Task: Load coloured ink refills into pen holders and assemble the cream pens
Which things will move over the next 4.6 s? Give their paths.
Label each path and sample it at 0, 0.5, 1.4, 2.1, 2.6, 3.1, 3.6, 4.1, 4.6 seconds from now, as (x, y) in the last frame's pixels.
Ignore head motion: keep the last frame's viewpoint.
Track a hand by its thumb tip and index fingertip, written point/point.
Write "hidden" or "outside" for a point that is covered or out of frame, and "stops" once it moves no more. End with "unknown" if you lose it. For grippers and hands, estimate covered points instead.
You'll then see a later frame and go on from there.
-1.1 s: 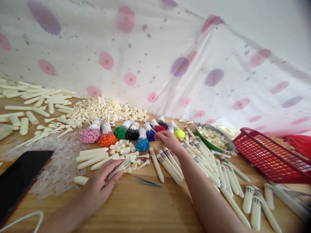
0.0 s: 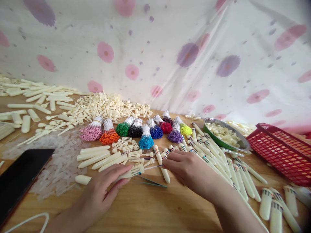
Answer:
cream multicolour pen barrel: (129, 173) (132, 176) (132, 174) (131, 176) (131, 176) (129, 171) (126, 175) (130, 184) (131, 183)
teal tweezers: (152, 183) (152, 183) (152, 183) (152, 183) (152, 183) (152, 183) (160, 162) (159, 182) (158, 181)
blue ink refill: (152, 167) (153, 171) (145, 169) hidden hidden hidden hidden hidden hidden
left hand: (124, 179)/(131, 167) (125, 182)/(134, 169) (124, 181)/(132, 167) (126, 181)/(133, 170) (126, 182)/(133, 170) (121, 177)/(129, 166) (124, 177)/(130, 170) (124, 183)/(135, 176) (126, 183)/(136, 176)
right hand: (172, 164)/(170, 175) (165, 167)/(166, 179) (153, 171)/(146, 168) (148, 169)/(149, 177) (146, 168)/(149, 180) (144, 181)/(148, 173) (166, 168)/(161, 165) (166, 185)/(158, 180) (165, 181)/(156, 181)

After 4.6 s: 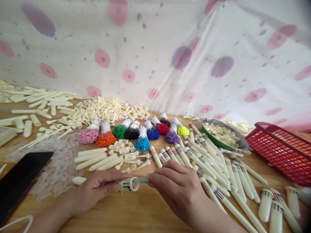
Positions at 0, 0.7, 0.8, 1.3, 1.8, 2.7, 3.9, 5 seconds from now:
cream multicolour pen barrel: (125, 184) (128, 182) (127, 182) (123, 171) (122, 170) (123, 170) (127, 180) (125, 180)
teal tweezers: (146, 181) (144, 184) (144, 183) (146, 174) (150, 182) (150, 182) (150, 182) (147, 173)
red ink refill: hidden hidden hidden hidden hidden (166, 127) (149, 181) (135, 180)
left hand: (120, 184)/(130, 177) (122, 182)/(129, 176) (121, 182)/(129, 176) (120, 175)/(123, 166) (118, 176)/(122, 166) (118, 175)/(123, 166) (121, 182)/(129, 174) (120, 182)/(126, 175)
right hand: (156, 181)/(147, 182) (159, 190)/(147, 183) (159, 190)/(148, 183) (148, 179)/(151, 179) (161, 123)/(166, 124) (171, 132)/(176, 138) (161, 184)/(171, 189) (150, 176)/(152, 176)

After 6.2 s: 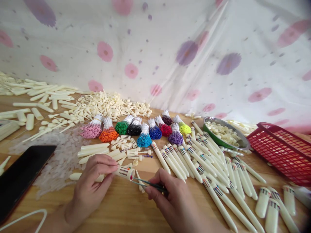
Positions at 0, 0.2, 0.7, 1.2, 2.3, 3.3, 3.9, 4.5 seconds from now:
cream multicolour pen barrel: (121, 172) (123, 172) (125, 171) (132, 176) (131, 177) (124, 167) (129, 172) (126, 169)
teal tweezers: (151, 185) (151, 185) (153, 182) (154, 180) (156, 179) (152, 182) (153, 178) (153, 178)
cream plastic pen plunger: (140, 183) (125, 184) stops
left hand: (112, 168)/(115, 172) (113, 168)/(116, 172) (115, 170)/(122, 169) (122, 178)/(132, 166) (123, 177)/(130, 170) (119, 167)/(123, 165) (125, 173)/(127, 170) (125, 171)/(125, 169)
right hand: (149, 187)/(152, 191) (148, 186)/(151, 192) (151, 182)/(153, 190) (159, 177)/(161, 187) (162, 179)/(162, 185) (150, 182)/(153, 174) (146, 180)/(149, 173) (170, 122)/(172, 126)

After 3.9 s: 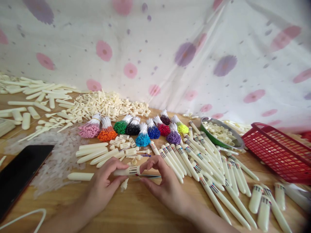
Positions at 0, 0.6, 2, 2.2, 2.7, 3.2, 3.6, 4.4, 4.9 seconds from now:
brown ink refill: hidden hidden hidden (169, 121) (155, 163) (153, 171) (153, 171) (146, 176) (146, 173)
right hand: (145, 178)/(148, 172) (169, 122)/(170, 126) (164, 119)/(166, 118) (170, 122)/(171, 126) (176, 167)/(171, 170) (172, 171)/(167, 179) (174, 170)/(168, 179) (146, 171)/(151, 181) (148, 167)/(145, 176)

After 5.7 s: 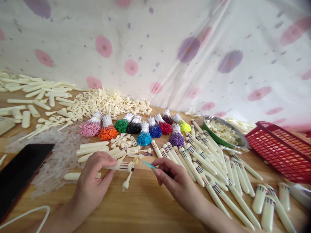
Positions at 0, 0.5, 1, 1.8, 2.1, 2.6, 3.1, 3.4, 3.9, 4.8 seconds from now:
cream multicolour pen barrel: (120, 166) (119, 165) (120, 165) (125, 166) (131, 173) (133, 177) (124, 180) (126, 180) (127, 180) (122, 168)
teal tweezers: (152, 167) (147, 178) (148, 176) (152, 171) (155, 174) (154, 180) (149, 185) (147, 188) (148, 190) (152, 167)
left hand: (111, 164)/(114, 166) (109, 163)/(114, 165) (109, 163)/(115, 166) (118, 167)/(125, 161) (123, 174)/(133, 163) (124, 176)/(132, 168) (120, 174)/(121, 174) (122, 174)/(122, 174) (122, 174)/(123, 176) (116, 167)/(117, 167)
right hand: (154, 169)/(152, 172) (143, 179)/(148, 188) (141, 177)/(147, 184) (149, 173)/(153, 180) (155, 175)/(158, 182) (156, 181)/(158, 185) (155, 187)/(155, 193) (151, 190)/(152, 200) (150, 190)/(155, 201) (154, 169)/(157, 170)

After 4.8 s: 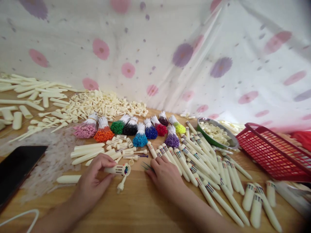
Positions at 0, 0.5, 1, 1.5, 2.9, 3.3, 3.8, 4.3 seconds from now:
cream multicolour pen barrel: (117, 170) (120, 166) (121, 169) (119, 168) (123, 175) (124, 176) (126, 180) (127, 180)
teal tweezers: (147, 168) (153, 175) stops
purple ink refill: hidden hidden hidden (180, 138) (149, 176) (150, 179) (151, 182) (151, 183)
left hand: (112, 169)/(113, 169) (119, 169)/(117, 166) (119, 170)/(118, 167) (116, 169)/(116, 167) (119, 176)/(121, 173) (118, 177)/(121, 173) (120, 180)/(124, 177) (121, 181)/(125, 176)
right hand: (149, 170)/(152, 171) (176, 135)/(179, 141) (177, 138)/(179, 145) (184, 142)/(186, 148) (164, 176)/(175, 181) (163, 178)/(173, 184) (164, 181)/(173, 189) (160, 187)/(171, 199)

